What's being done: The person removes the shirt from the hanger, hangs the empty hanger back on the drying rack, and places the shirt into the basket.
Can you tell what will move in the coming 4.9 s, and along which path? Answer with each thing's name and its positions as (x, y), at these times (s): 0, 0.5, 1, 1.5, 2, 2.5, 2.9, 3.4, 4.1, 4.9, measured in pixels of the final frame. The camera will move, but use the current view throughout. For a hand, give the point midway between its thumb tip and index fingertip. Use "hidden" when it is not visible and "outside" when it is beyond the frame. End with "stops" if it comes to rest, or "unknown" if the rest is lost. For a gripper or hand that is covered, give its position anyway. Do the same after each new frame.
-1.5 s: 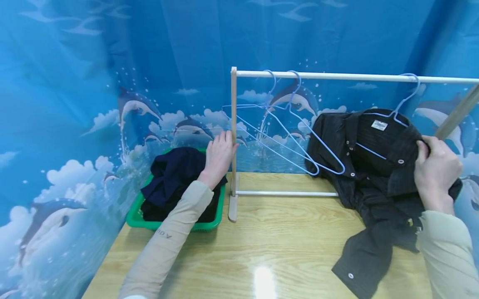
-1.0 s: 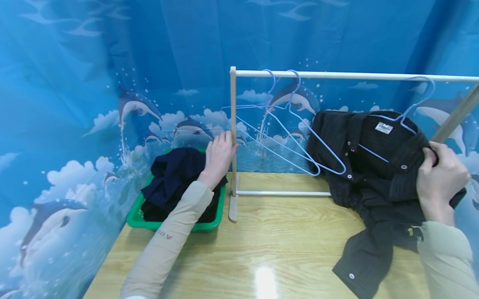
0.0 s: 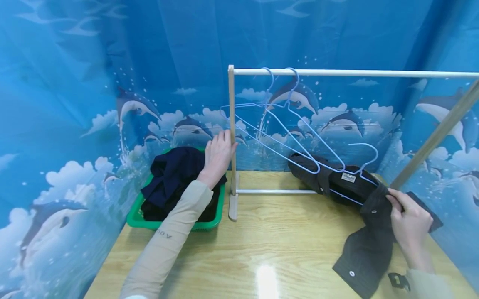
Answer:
dark gray pinstriped shirt: (374, 209) (370, 209) (355, 207) (330, 204) (311, 199) (290, 194) (279, 196) (279, 195) (282, 200) (285, 205)
light blue wire hanger: (355, 184) (345, 191) (328, 192) (310, 186) (296, 180) (271, 168) (262, 172) (268, 169) (264, 175) (263, 182)
left hand: (234, 140) (234, 140) (234, 140) (245, 155) (242, 171) (215, 161) (206, 170) (197, 176) (209, 180) (233, 181)
right hand: (391, 192) (386, 197) (370, 196) (348, 190) (333, 182) (313, 172) (311, 176) (322, 172) (316, 177) (316, 180)

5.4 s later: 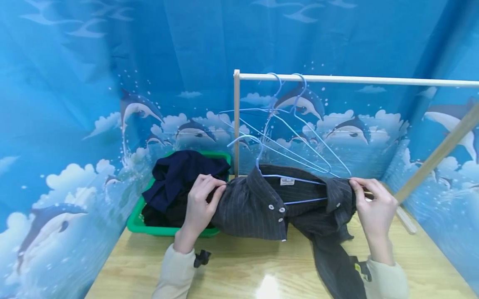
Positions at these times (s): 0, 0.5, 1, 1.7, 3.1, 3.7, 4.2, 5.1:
dark gray pinstriped shirt: (288, 213) (285, 208) (291, 214) (282, 219) (276, 219) (275, 214) (275, 217) (278, 220)
light blue wire hanger: (260, 181) (255, 176) (260, 184) (263, 190) (292, 191) (332, 183) (352, 192) (356, 199)
left hand: (225, 185) (222, 182) (225, 186) (227, 187) (223, 186) (207, 181) (206, 181) (210, 182)
right hand: (353, 179) (325, 186) (354, 176) (329, 191) (334, 190) (381, 187) (406, 200) (405, 209)

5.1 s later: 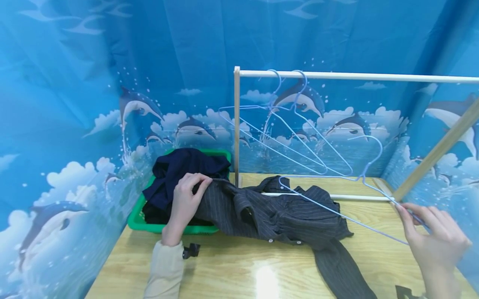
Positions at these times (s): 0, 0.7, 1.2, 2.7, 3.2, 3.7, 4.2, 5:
light blue wire hanger: (356, 196) (368, 200) (381, 201) (372, 147) (355, 136) (352, 140) stops
left hand: (211, 180) (229, 190) (236, 194) (237, 197) stops
right hand: (405, 206) (417, 213) (430, 215) (419, 156) (395, 140) (383, 143) (386, 144) (306, 184)

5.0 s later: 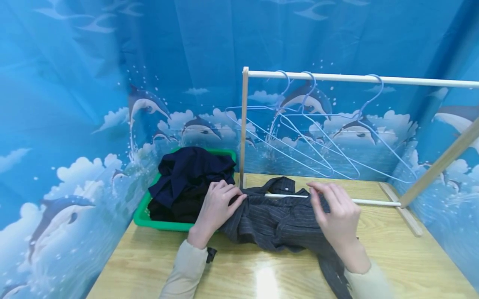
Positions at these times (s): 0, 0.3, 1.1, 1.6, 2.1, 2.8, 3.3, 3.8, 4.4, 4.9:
dark gray pinstriped shirt: (289, 223) (288, 223) (297, 220) (298, 220) (302, 228) (291, 239) (289, 241) (290, 242) (283, 237) (283, 237)
left hand: (244, 198) (243, 197) (258, 204) (264, 197) (265, 202) (280, 230) (276, 237) unknown
right hand: (312, 186) (272, 192) (254, 214) (290, 195) (325, 218) (299, 235) (319, 236) (336, 268) (284, 221) (278, 224)

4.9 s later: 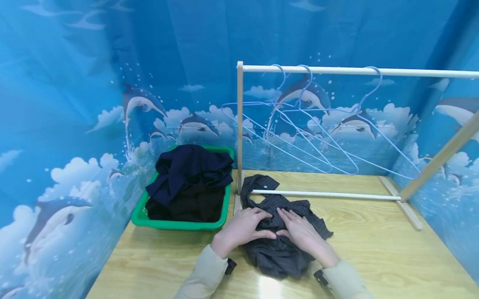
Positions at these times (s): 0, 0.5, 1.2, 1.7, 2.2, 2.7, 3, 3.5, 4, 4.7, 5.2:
dark gray pinstriped shirt: (281, 234) (278, 234) (278, 234) (279, 234) (280, 233) (280, 235) (278, 235) (278, 235) (280, 243) (279, 214) (239, 193)
left hand: (273, 224) (249, 198) (248, 201) (267, 193) (266, 209) (270, 236) (269, 238) (266, 234) (267, 238) (262, 208) (224, 186)

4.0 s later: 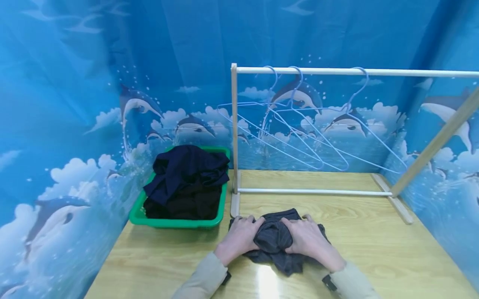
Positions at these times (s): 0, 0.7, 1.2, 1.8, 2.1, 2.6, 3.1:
dark gray pinstriped shirt: (275, 238) (273, 210) (235, 190) (179, 173) (183, 196) stops
left hand: (263, 234) (257, 205) (220, 183) (165, 171) (167, 194) (172, 187) (179, 193)
right hand: (283, 236) (278, 205) (241, 187) (187, 172) (188, 194) (200, 191) (194, 201)

